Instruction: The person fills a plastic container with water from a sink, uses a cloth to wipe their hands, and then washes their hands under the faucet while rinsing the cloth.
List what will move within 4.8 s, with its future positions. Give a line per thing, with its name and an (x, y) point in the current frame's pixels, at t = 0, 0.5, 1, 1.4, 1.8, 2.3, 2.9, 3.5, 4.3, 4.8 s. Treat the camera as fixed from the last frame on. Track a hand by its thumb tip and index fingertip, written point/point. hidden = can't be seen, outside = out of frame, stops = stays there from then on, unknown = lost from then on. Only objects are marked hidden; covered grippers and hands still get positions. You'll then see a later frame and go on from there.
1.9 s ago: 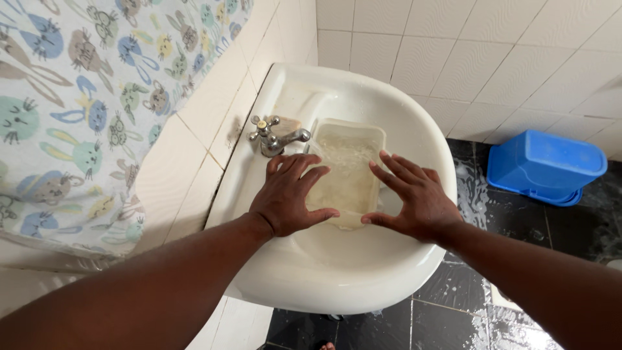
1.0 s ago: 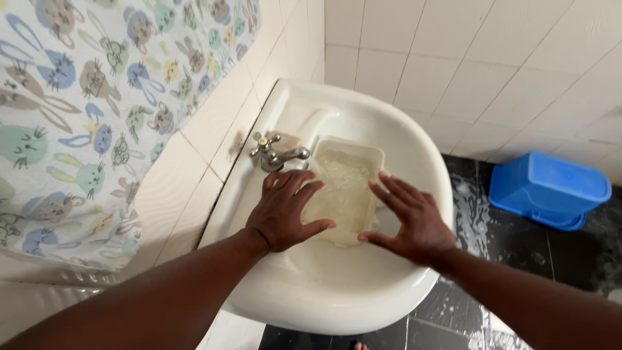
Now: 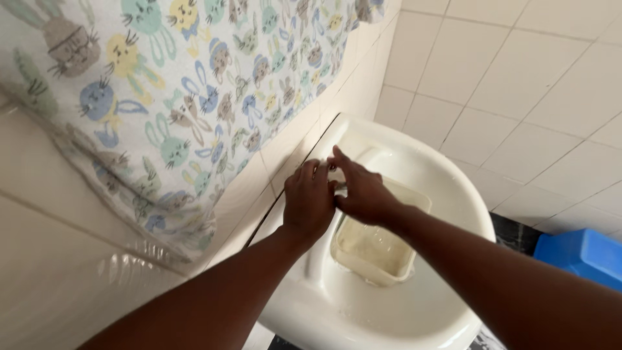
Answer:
translucent plastic container: (381, 233) (381, 233) (381, 233) (381, 233) (381, 233) (381, 233) (381, 233) (381, 233) (397, 224) (399, 235)
chrome cross-shaped faucet handle: (330, 167) (331, 173) (323, 168) (323, 169) (321, 167) (319, 170) (321, 170) (319, 172) (324, 174) (324, 174)
left hand: (330, 185)/(328, 168) (324, 173)/(328, 165) (312, 187)/(317, 155) (310, 190)/(314, 154) (309, 189)/(313, 157) (310, 191)/(311, 161) (307, 192)/(304, 166) (318, 187)/(311, 166) (371, 240)/(359, 216) (376, 249)/(354, 225)
right hand: (333, 194)/(335, 147) (331, 185)/(326, 160) (333, 179)/(333, 180) (332, 186)/(322, 153) (325, 192)/(323, 163) (321, 201)/(329, 182) (317, 204)/(333, 179) (373, 187)/(398, 163) (413, 242)/(414, 231) (424, 251)/(413, 231)

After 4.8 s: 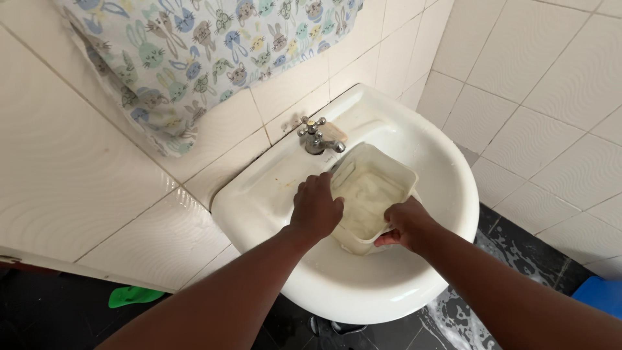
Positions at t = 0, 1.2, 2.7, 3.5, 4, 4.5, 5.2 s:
translucent plastic container: (369, 197) outside outside outside outside outside outside
left hand: (341, 201)/(328, 177) (500, 311)/(486, 292) outside outside outside outside outside
right hand: (386, 216)/(386, 199) outside outside outside outside outside outside

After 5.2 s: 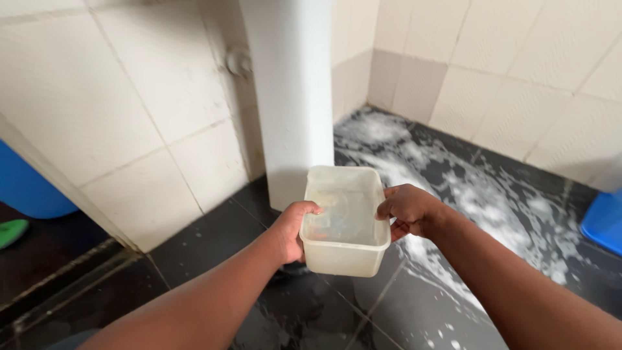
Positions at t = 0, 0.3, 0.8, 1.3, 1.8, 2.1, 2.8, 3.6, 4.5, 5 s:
translucent plastic container: (345, 220) (317, 199) (243, 157) (224, 148) (219, 129) (220, 128) (224, 127) (213, 130) (200, 125) (218, 119)
left hand: (320, 208)/(328, 214) (285, 192)/(299, 192) (211, 155)/(214, 163) (185, 136)/(192, 137) (177, 118)/(182, 130) (180, 119)/(185, 134) (183, 117)/(186, 125) (176, 119)/(177, 129) (162, 115)/(163, 129) (185, 112)/(185, 127)
right hand: (379, 213)/(371, 208) (347, 181)/(345, 180) (253, 92)/(253, 90) (215, 100)/(212, 127) (241, 19)/(234, 12) outside (203, 46)/(194, 60) outside/(165, 8) (199, 49)/(186, 72) (222, 25)/(211, 48)

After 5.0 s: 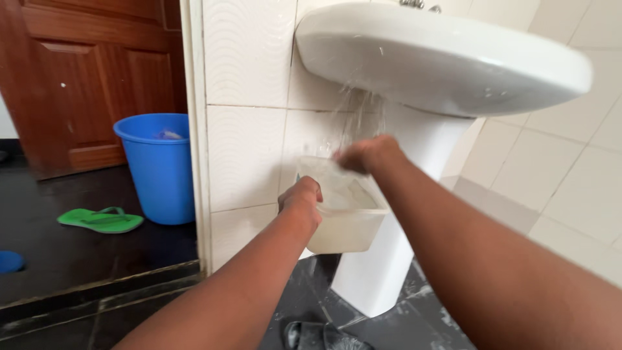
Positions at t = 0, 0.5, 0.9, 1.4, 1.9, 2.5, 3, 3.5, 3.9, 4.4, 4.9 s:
translucent plastic container: (341, 206) (366, 215) (375, 219) (383, 226) (384, 227) (391, 231) (392, 232) (388, 242) (394, 259) (405, 278) (412, 282)
left hand: (322, 194)/(312, 203) (343, 200)/(327, 211) (350, 201)/(343, 207) (361, 208)/(352, 214) (361, 210)/(358, 209) (366, 216)/(362, 215) (365, 220)/(363, 217) (363, 227)/(361, 223) (371, 244)/(371, 238) (385, 264)/(377, 260) (389, 269)/(384, 266)
right hand: (373, 148)/(353, 157) (408, 153)/(380, 160) (409, 181)/(381, 186) (419, 201)/(390, 215) (431, 191)/(399, 209) (439, 194)/(404, 208) (459, 164)/(430, 169) (444, 176)/(420, 168) (439, 216)/(407, 213) (437, 250)/(419, 255) (446, 236)/(429, 239)

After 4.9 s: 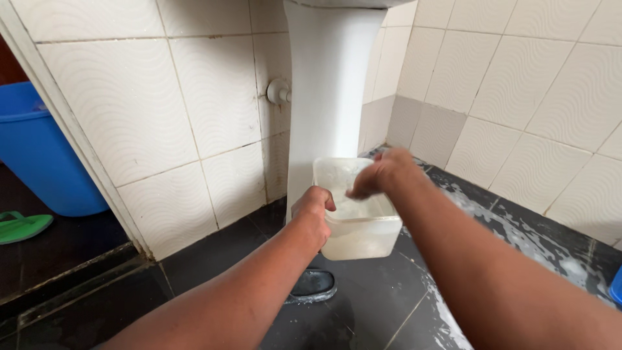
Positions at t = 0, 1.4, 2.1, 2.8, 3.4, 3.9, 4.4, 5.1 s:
translucent plastic container: (357, 209) (274, 157) (267, 150) (272, 158) (312, 169) (347, 196) (392, 256) (467, 301)
left hand: (332, 203)/(329, 201) (244, 141)/(238, 151) (236, 140)/(229, 151) (246, 145)/(240, 157) (286, 158)/(280, 161) (328, 189)/(326, 186) (370, 260)/(370, 241) (441, 330)/(421, 285)
right hand: (380, 157)/(366, 164) (295, 74)/(269, 89) (279, 6)/(244, 16) (304, 84)/(285, 79) (340, 120)/(319, 127) (363, 166)/(350, 178) (391, 234)/(379, 236) (465, 289)/(442, 292)

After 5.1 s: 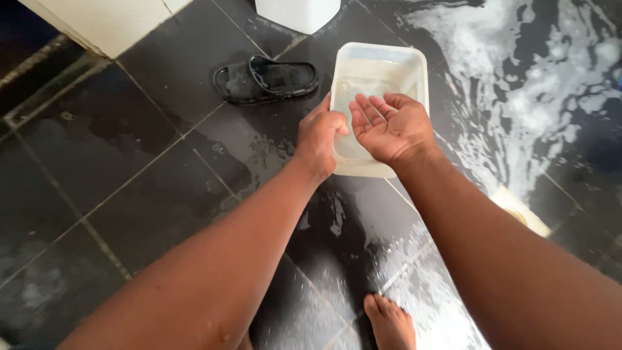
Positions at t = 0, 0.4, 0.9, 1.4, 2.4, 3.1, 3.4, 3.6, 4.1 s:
translucent plastic container: (379, 109) (545, 93) hidden hidden hidden hidden hidden hidden outside
left hand: (341, 129)/(350, 90) (464, 123)/(456, 45) unknown
right hand: (388, 98)/(372, 98) (562, 71)/(511, 74) unknown

